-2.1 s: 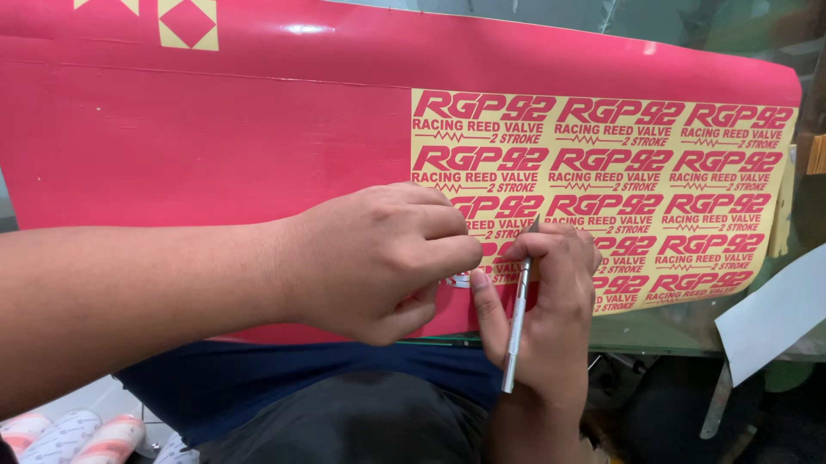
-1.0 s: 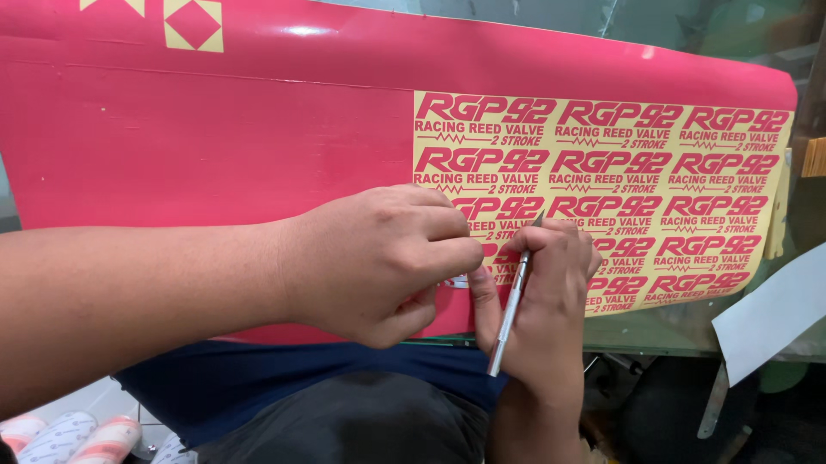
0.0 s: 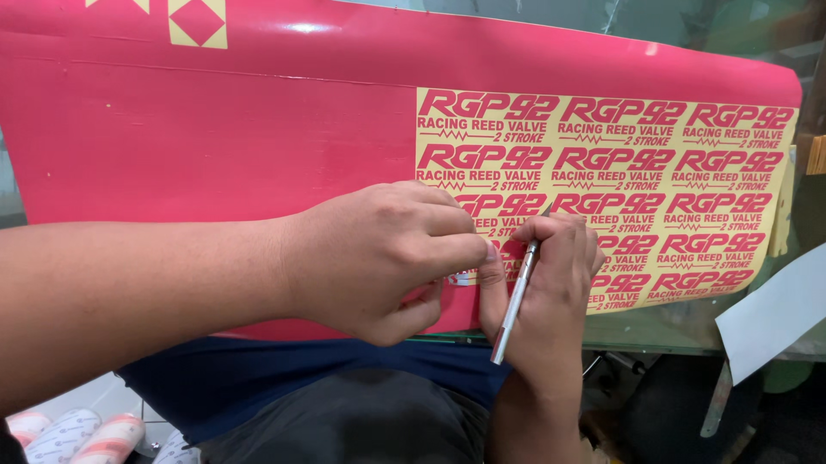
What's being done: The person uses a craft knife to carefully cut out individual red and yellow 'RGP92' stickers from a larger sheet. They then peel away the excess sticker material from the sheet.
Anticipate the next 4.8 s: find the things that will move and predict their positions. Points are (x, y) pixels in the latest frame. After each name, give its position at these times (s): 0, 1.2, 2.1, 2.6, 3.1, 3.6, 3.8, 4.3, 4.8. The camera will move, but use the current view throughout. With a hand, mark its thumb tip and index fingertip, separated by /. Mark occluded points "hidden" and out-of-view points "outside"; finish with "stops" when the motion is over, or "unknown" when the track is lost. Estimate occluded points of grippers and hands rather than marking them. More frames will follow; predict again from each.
silver craft knife: (521, 285) (527, 294) (523, 298) (516, 295) (557, 307) (522, 307) (520, 302) (519, 297) (526, 298)
strip of excess red vinyl: (461, 277) (460, 279) (453, 281) (451, 280) (444, 281) (448, 279) (445, 280) stops
left hand: (433, 283)/(459, 275) (428, 287)/(445, 276) (425, 294)/(443, 276) (420, 295)/(438, 274) (419, 294)/(428, 269) (420, 289)/(429, 270) (417, 292)/(433, 270) stops
right hand: (488, 246)/(520, 248) (483, 264)/(519, 249) (476, 269)/(515, 252) (477, 261)/(513, 250) (523, 264)/(536, 254) (486, 262)/(503, 260) (472, 268)/(504, 257) stops

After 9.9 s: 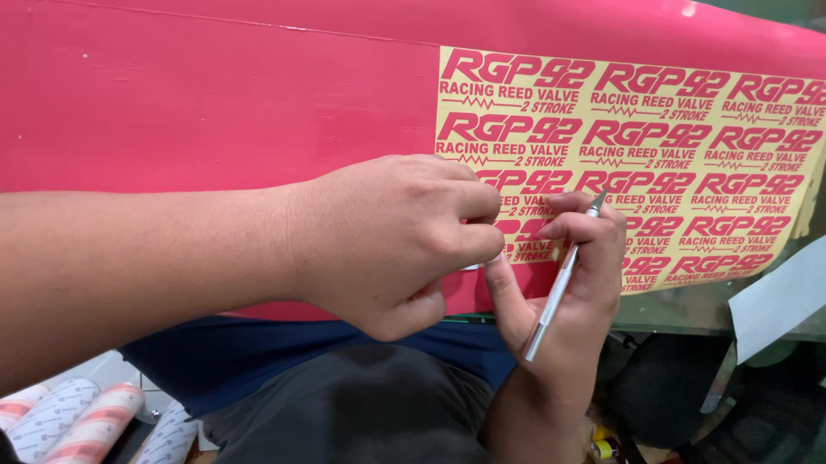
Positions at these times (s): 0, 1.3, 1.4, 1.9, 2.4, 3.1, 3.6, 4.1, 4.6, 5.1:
silver craft knife: (564, 275) (558, 275) (559, 275) (554, 274) (552, 275) (549, 272) (553, 276) (546, 272) stops
left hand: (437, 282)/(449, 259) (441, 286)/(447, 263) (439, 287)/(449, 262) (438, 282)/(455, 260) (439, 282)/(454, 261) (437, 284)/(456, 264) (435, 288)/(453, 261) (433, 288)/(471, 264) (435, 284)/(459, 260) (431, 288)/(467, 262)

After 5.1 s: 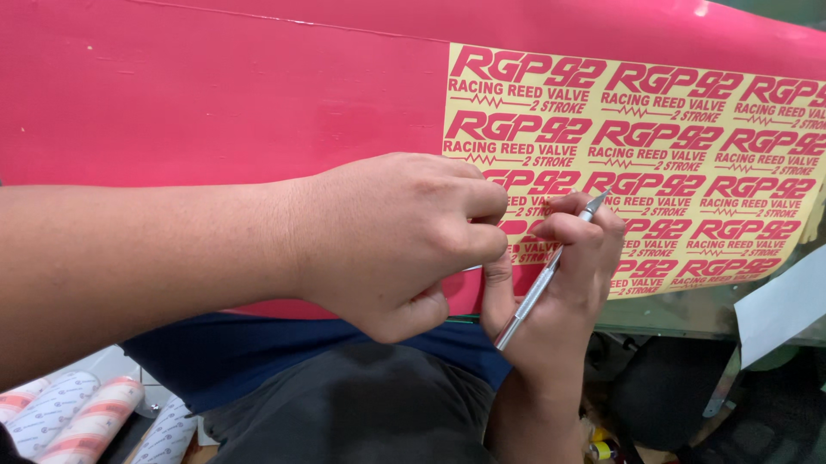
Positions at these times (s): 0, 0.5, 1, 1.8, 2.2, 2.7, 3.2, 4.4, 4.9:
left hand: (435, 288)/(472, 262) (434, 288)/(477, 263) (435, 285)/(474, 263) (432, 288)/(448, 262) (433, 286)/(454, 258) (430, 289)/(455, 259) (431, 287)/(457, 259) (429, 290)/(464, 262) (426, 290)/(457, 261)
right hand: (499, 240)/(541, 235) (498, 240)/(542, 235) (498, 242)/(543, 237) (489, 255)/(537, 243) (500, 246)/(547, 243) (498, 246)/(544, 243) (499, 246)/(543, 243) (493, 249)/(545, 242) (493, 252)/(543, 244)

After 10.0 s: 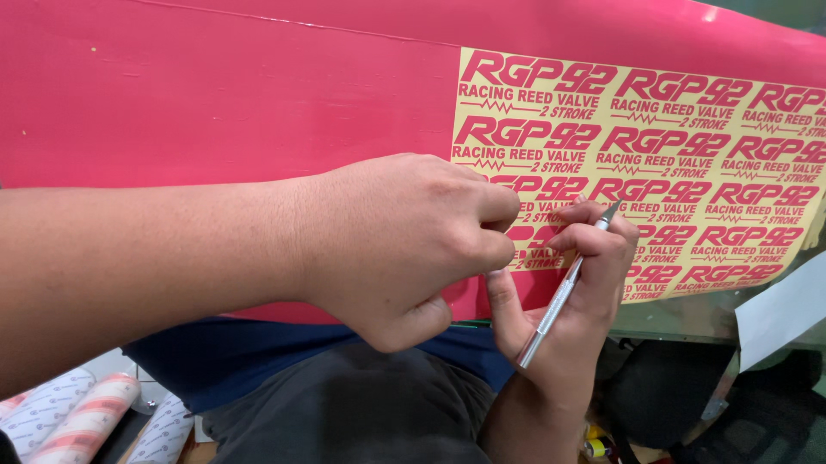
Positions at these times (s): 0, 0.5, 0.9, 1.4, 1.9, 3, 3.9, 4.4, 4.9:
silver craft knife: (568, 284) (565, 283) (565, 282) (564, 279) (564, 277) (563, 276) (564, 279) (565, 280) (632, 326)
right hand: (498, 260)/(557, 251) (495, 256)/(556, 245) (498, 253)/(556, 245) (494, 255)/(555, 246) (493, 256)/(555, 245) (493, 256)/(556, 245) (497, 258)/(560, 242) (496, 256)/(557, 245) (669, 317)/(602, 258)

